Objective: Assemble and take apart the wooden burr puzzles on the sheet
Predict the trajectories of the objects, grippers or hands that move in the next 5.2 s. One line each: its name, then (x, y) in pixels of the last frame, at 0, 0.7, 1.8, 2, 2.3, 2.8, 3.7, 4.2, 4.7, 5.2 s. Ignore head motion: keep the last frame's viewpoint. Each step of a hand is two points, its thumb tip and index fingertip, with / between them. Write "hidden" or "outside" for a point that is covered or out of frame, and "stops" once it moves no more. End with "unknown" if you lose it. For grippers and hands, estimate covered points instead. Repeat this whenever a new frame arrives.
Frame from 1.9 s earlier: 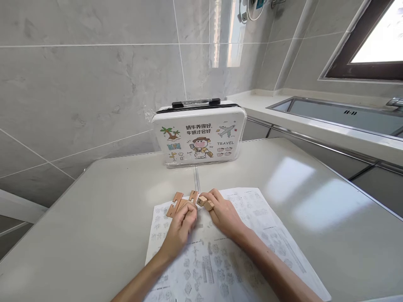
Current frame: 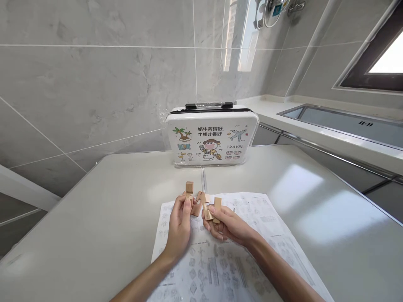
light notched wooden puzzle piece: (190, 190) (201, 205) (211, 204) (208, 201) (205, 199) (202, 197) (203, 200) (199, 198) (198, 196) (196, 196)
light notched wooden puzzle bar: (207, 211) (212, 210) (214, 203) (210, 201) (206, 200) (204, 200) (203, 203) (199, 199) (198, 198) (194, 196)
C-notched wooden puzzle piece: (217, 208) (224, 200) (225, 195) (226, 197) (226, 196) (222, 191) (218, 198) (223, 202) (214, 203) (210, 203)
left hand: (189, 200)/(195, 203) (209, 210)/(207, 216) (214, 214)/(211, 220) (212, 210)/(209, 218) (208, 207)/(208, 217) (207, 206)/(207, 214) (207, 207)/(206, 198) (204, 204)/(201, 198) (202, 202)/(200, 196) (200, 201)/(195, 192)
right hand: (209, 207)/(206, 222) (214, 201)/(215, 208) (217, 196)/(222, 208) (221, 191)/(217, 201) (228, 186)/(220, 201) (220, 192)/(217, 191) (213, 198)/(213, 205) (224, 190)/(217, 198) (218, 196)/(213, 199) (212, 206)/(207, 198)

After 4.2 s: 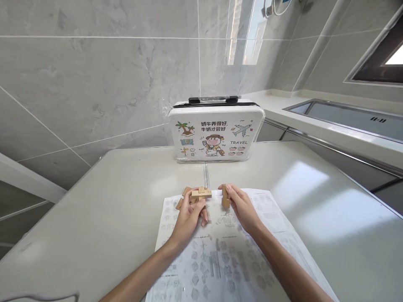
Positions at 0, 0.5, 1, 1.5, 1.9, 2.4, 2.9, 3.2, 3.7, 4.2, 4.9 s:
light notched wooden puzzle piece: (201, 192) (200, 191) (198, 190) (201, 191) (201, 195) (204, 196) (201, 192) (204, 196) (206, 196) (258, 196) (263, 196)
light notched wooden puzzle bar: (201, 194) (200, 192) (196, 190) (201, 192) (204, 197) (206, 199) (205, 195) (206, 196) (209, 198) (259, 196) (263, 196)
C-notched wooden puzzle piece: (225, 197) (216, 197) (212, 198) (211, 198) (209, 199) (211, 199) (208, 196) (208, 197) (210, 197) (260, 196) (264, 196)
left hand: (206, 198)/(203, 193) (204, 197)/(202, 190) (202, 195)/(197, 186) (206, 200)/(198, 187) (210, 205)/(204, 190) (212, 207)/(206, 188) (208, 203)/(203, 188) (208, 202)/(205, 190) (208, 205)/(205, 188) (184, 228)/(186, 210) (150, 259)/(149, 236)
right hand: (227, 185)/(219, 192) (221, 191)/(215, 194) (214, 200)/(209, 192) (213, 201)/(209, 197) (215, 202)/(208, 196) (215, 202)/(209, 196) (217, 195)/(214, 190) (213, 198)/(212, 206) (217, 195)/(221, 210) (266, 196)/(267, 209) (275, 217)/(278, 230)

